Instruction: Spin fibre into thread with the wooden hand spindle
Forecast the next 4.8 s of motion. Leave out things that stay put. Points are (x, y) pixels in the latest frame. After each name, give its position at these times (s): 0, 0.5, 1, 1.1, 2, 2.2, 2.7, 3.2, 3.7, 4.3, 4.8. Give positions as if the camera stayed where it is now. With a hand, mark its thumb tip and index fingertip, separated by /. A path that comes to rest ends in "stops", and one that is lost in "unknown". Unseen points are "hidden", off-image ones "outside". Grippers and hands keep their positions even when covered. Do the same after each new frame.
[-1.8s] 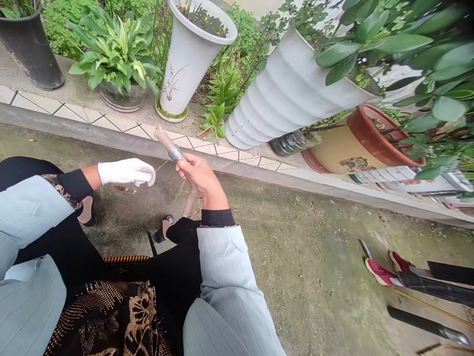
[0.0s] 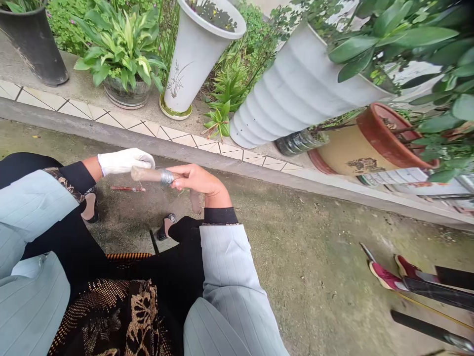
wooden spindle stick wound with grey thread: (167, 177) (163, 175) (161, 188) (177, 170) (158, 184) (174, 153) (157, 178) (164, 158) (159, 174) (170, 158) (163, 172)
small reddish-brown bobbin: (127, 188) (124, 188) (120, 187) (122, 184) (119, 185) (122, 189) (118, 187) (120, 190) (115, 190) (120, 191) (121, 194)
left hand: (152, 171)/(151, 174) (153, 183)/(149, 187) (153, 175)/(149, 178) (155, 173)/(151, 178) (152, 171)/(148, 174) (155, 172)/(152, 178) (150, 171)/(148, 174) (152, 172)/(150, 178) (149, 170)/(145, 174) (155, 172)/(153, 178) (149, 172)/(147, 177)
right hand: (171, 184)/(160, 173) (169, 180)/(171, 182) (169, 195)/(165, 191) (176, 178)/(171, 176) (165, 191)/(159, 187) (173, 166)/(169, 160) (163, 184)/(166, 185) (168, 163)/(169, 170) (166, 179)/(165, 178) (172, 165)/(171, 166) (168, 178)/(168, 179)

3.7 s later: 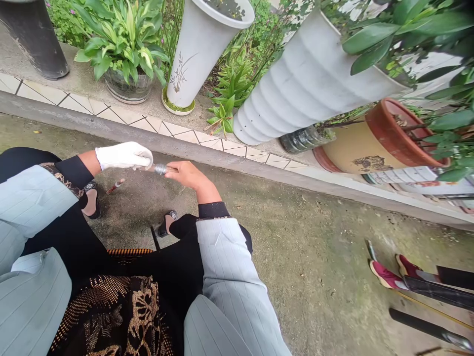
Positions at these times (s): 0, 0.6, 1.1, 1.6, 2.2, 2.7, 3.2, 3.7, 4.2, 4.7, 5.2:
wooden spindle stick wound with grey thread: (161, 170) (172, 154) (164, 168) (157, 162) (149, 183) (162, 157) (148, 182) (166, 166) (147, 195) (166, 164) (152, 189)
small reddish-brown bobbin: (116, 186) (121, 187) (123, 190) (118, 189) (117, 187) (122, 189) (120, 192) (130, 194) stops
left hand: (150, 166)/(147, 170) (156, 168)/(154, 174) (151, 168)/(149, 173) (147, 164)/(146, 167) (145, 170)/(142, 174) (145, 176)/(143, 182) (138, 169)/(137, 173) (144, 187)/(143, 192) (139, 181)/(138, 184) (149, 188)/(148, 192) (147, 185)/(146, 187)
right hand: (168, 175)/(167, 174) (174, 160)/(173, 162) (169, 175)/(170, 175) (159, 172)/(153, 163) (157, 188)/(153, 186) (163, 166)/(160, 160) (154, 191)/(147, 185) (165, 175)/(163, 169) (153, 201)/(149, 198) (166, 173)/(164, 168) (159, 198)/(152, 192)

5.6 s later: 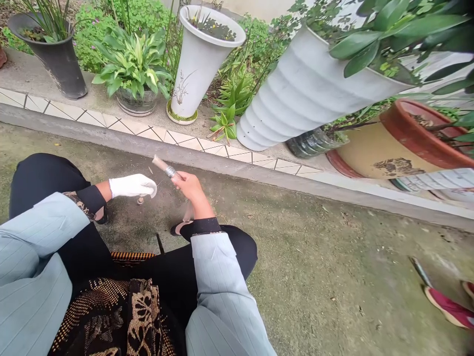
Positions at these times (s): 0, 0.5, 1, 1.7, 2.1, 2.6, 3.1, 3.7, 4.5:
wooden spindle stick wound with grey thread: (170, 172) (159, 188) (168, 175) (158, 205) (168, 173) (156, 206) (166, 180) (180, 165) (184, 163)
right hand: (171, 179)/(170, 176) (163, 197)/(156, 190) (170, 183)/(168, 181) (166, 211)/(156, 206) (169, 181)/(168, 177) (165, 209)/(158, 206) (169, 188)/(167, 186) (179, 175)/(176, 167) (181, 173)/(177, 167)

